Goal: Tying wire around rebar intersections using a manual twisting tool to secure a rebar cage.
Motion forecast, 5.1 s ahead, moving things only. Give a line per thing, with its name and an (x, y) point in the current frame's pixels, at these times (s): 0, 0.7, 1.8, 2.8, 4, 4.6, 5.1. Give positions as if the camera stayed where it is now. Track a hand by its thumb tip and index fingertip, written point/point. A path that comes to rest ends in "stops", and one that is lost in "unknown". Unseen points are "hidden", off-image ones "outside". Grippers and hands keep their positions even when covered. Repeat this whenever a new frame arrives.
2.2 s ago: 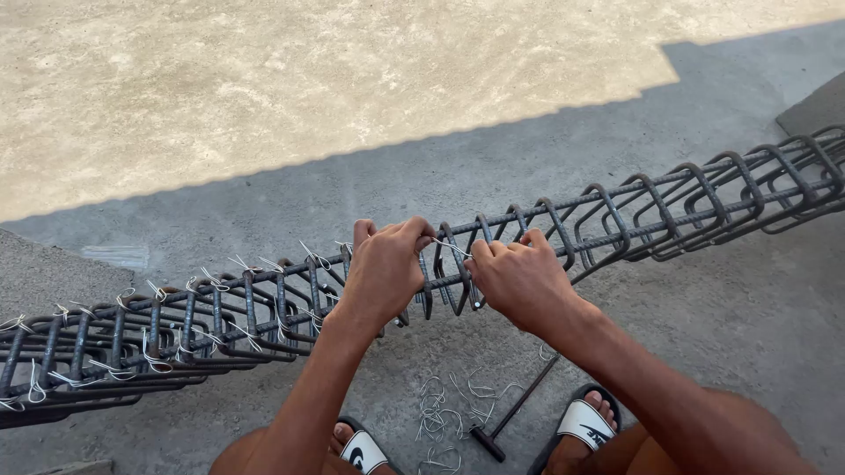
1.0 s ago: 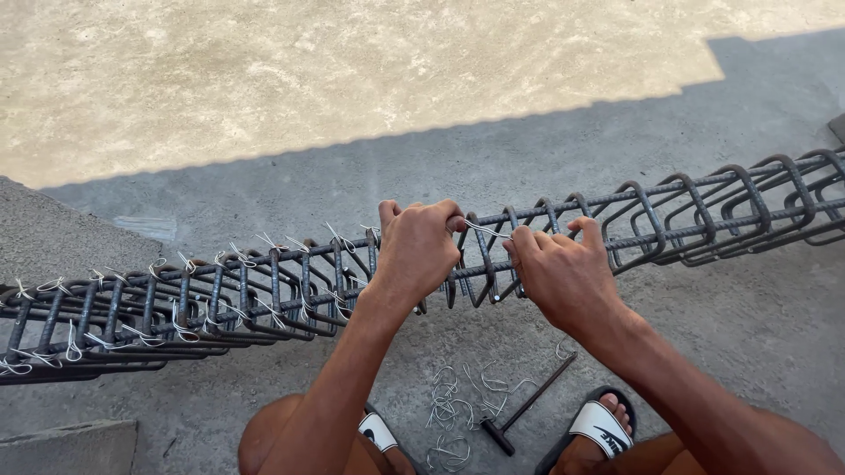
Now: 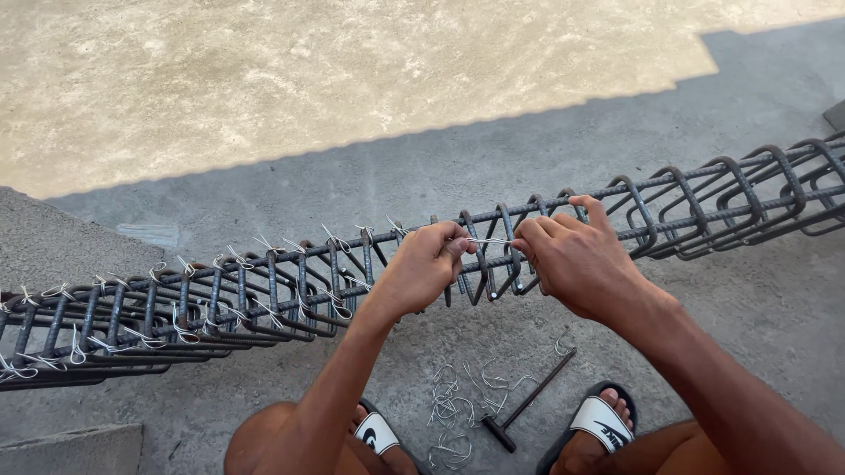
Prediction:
short piece of silver tie wire: (490, 241) (498, 319) (489, 327) (490, 380) (497, 317) (504, 316) (524, 286)
left hand: (464, 241)/(473, 257) (492, 318)/(498, 345) (460, 337)/(462, 356) (464, 397)/(468, 406) (474, 321)/(465, 341) (493, 314)/(466, 331) (501, 291)/(485, 315)
right hand: (519, 240)/(532, 244) (536, 325)/(508, 312) (521, 329)/(534, 331) (509, 391)/(515, 386) (511, 316)/(529, 320) (515, 325)/(532, 337) (541, 277)/(529, 262)

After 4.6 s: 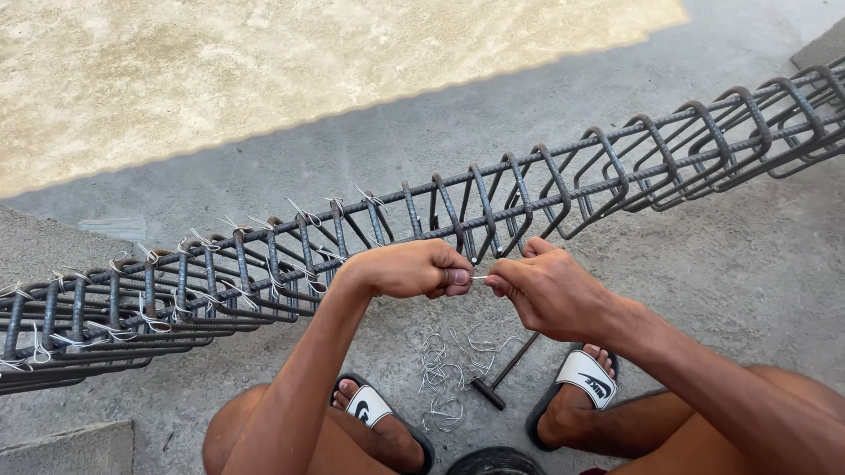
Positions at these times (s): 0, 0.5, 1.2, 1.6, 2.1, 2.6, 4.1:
short piece of silver tie wire: (479, 277) (497, 245) (515, 226) (503, 227) (531, 178) (533, 171) (497, 163)
left hand: (469, 277)/(443, 294) (476, 252)/(460, 277) (505, 247)/(531, 270) (503, 252)/(516, 281) (450, 214)/(445, 215) (481, 247)/(443, 162) (472, 242)/(445, 169)
right hand: (490, 284)/(507, 296) (514, 235)/(501, 222) (514, 210)/(504, 215) (494, 214)/(485, 218) (531, 176)/(521, 199) (509, 196)/(540, 208) (490, 212)/(498, 194)

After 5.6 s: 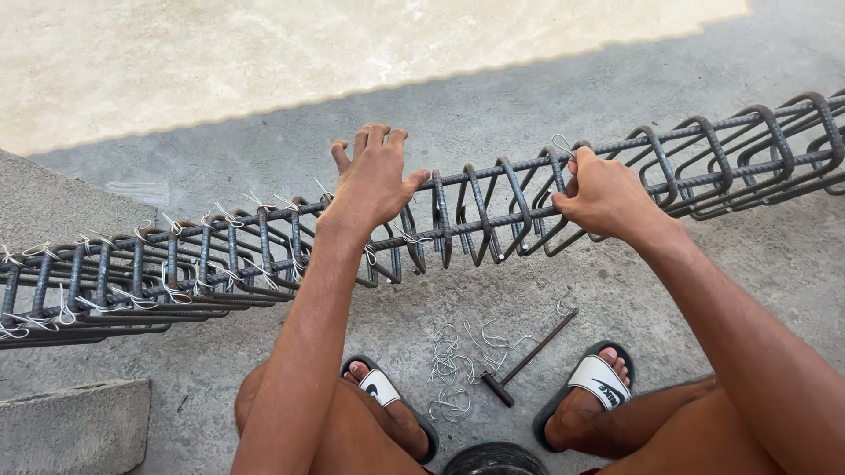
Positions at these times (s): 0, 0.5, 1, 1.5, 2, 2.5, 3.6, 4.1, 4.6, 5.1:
short piece of silver tie wire: (568, 152) (579, 142) (476, 198) (459, 198) (465, 199) (451, 193) (459, 187) (445, 187) stops
left hand: (426, 172)/(400, 137) (450, 206)/(420, 161) (429, 158)/(434, 165) (438, 183)/(441, 197) (432, 187)/(433, 195) (425, 175)/(432, 181) (429, 167)/(441, 162) (430, 175)/(435, 169) (427, 165)/(434, 164) (425, 163)/(433, 166)
right hand: (558, 199)/(576, 183) (566, 165)/(591, 178) (498, 212)/(499, 214) (466, 204)/(473, 205) (478, 214)/(473, 198) (481, 217)/(489, 218) (482, 203)/(481, 206) (470, 200)/(478, 205) (463, 202)/(476, 198) (467, 205)/(466, 198)

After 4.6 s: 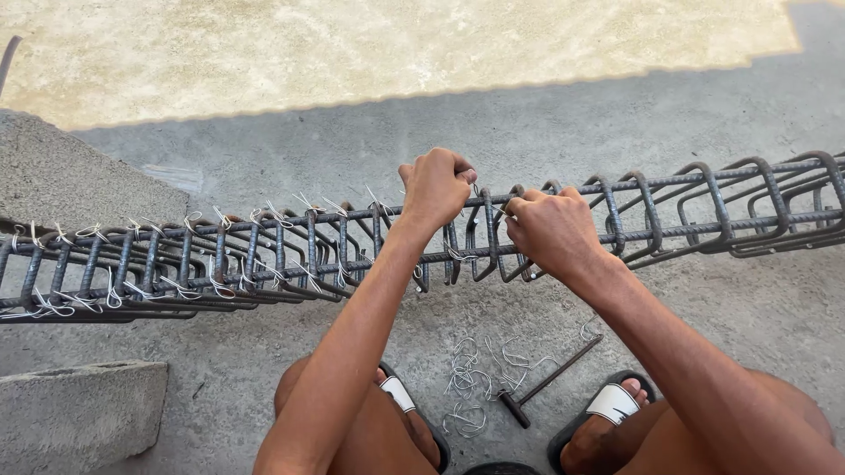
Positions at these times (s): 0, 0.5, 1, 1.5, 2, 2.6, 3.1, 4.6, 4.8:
T-handled metal wire twisting hook: (553, 376) (553, 376) (553, 376) (553, 376) (553, 376) (553, 373) (550, 381) (512, 327) (512, 328)
short piece of silver tie wire: (485, 202) (484, 199) (496, 208) (509, 205) (510, 202) hidden hidden hidden hidden
left hand: (471, 176)/(478, 176) (471, 175)/(477, 178) (483, 204)/(482, 204) (501, 210)/(490, 196) (508, 205)/(492, 196) (503, 193)/(492, 211) (501, 190)/(502, 195) (500, 182)/(493, 185) (495, 186)/(494, 188)
right hand: (504, 218)/(517, 214) (509, 222)/(508, 214) (499, 222)/(509, 207) (511, 218)/(515, 200) (605, 306)/(598, 309) (520, 389)/(529, 406) (538, 399)/(529, 407) (535, 388)/(491, 341) (531, 382)/(490, 335)

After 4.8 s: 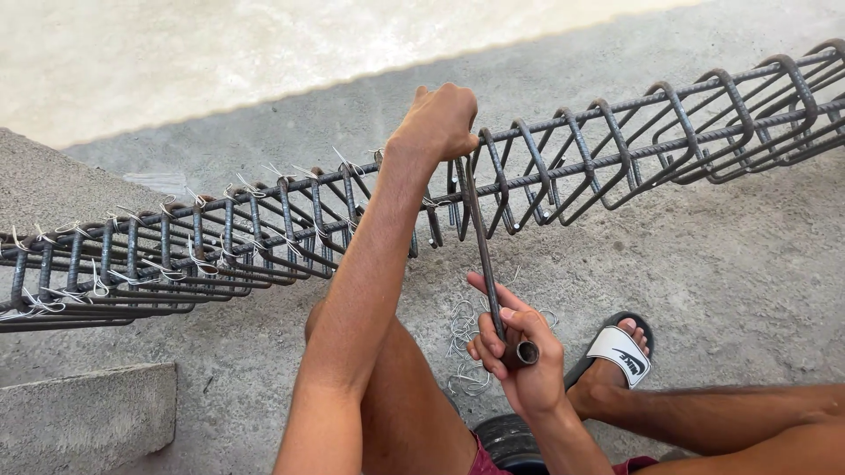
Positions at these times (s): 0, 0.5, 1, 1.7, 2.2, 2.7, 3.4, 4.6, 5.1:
T-handled metal wire twisting hook: (486, 261) (475, 262) (512, 252) (540, 233) (510, 253) (532, 234) (560, 219) (511, 247) (499, 248)
short piece of silver tie wire: hidden hidden (470, 154) (460, 153) (462, 151) (463, 151) (460, 148) (458, 160) (453, 159)
left hand: (462, 141)/(461, 142) (464, 139)/(469, 135) (453, 136)/(465, 141) (468, 137)/(461, 148) (464, 139)/(466, 144) (468, 137)/(464, 141) (459, 138)/(455, 146) (444, 152)/(439, 154) (444, 151)/(435, 151)
right hand: (511, 311)/(469, 276) (504, 312)/(456, 276) (551, 295)/(509, 271) (657, 265)/(560, 253) (577, 340)/(536, 294) (554, 342)/(552, 249) (682, 248)/(597, 237) (581, 301)/(528, 282) (553, 310)/(510, 284)

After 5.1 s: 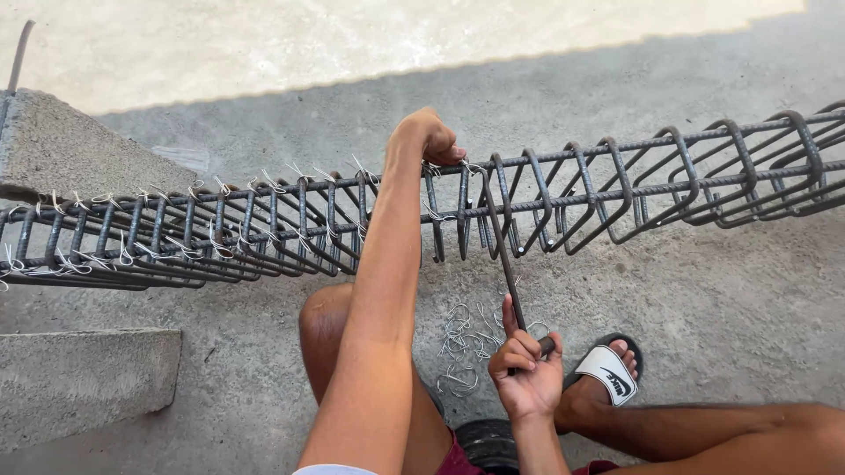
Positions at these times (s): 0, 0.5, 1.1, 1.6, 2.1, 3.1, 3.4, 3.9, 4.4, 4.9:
T-handled metal wire twisting hook: (506, 260) (506, 258) (535, 252) (536, 253) (549, 222) (554, 123) (520, 89) (497, 96) (486, 100) (476, 106)
short piece of silver tie wire: (469, 166) (474, 164) (470, 151) (470, 151) (470, 151) (470, 148) (478, 156) (479, 153) (480, 158) (473, 159)
left hand: (462, 156)/(453, 156) (465, 148)/(461, 154) (478, 196)/(463, 180) (481, 221)/(469, 200) (474, 154)/(464, 127) (470, 146)/(469, 152) (478, 152)/(473, 151) (478, 148)/(483, 149) (477, 151)/(478, 150) (477, 154)/(476, 152)
right hand: (552, 328)/(512, 297) (552, 327)/(511, 299) (616, 319)/(544, 285) (643, 304)/(555, 275) (603, 312)/(566, 248) (522, 235)/(509, 192) (489, 183)/(505, 154) (479, 191)/(502, 154) (489, 192)/(496, 155) (488, 197)/(488, 161)

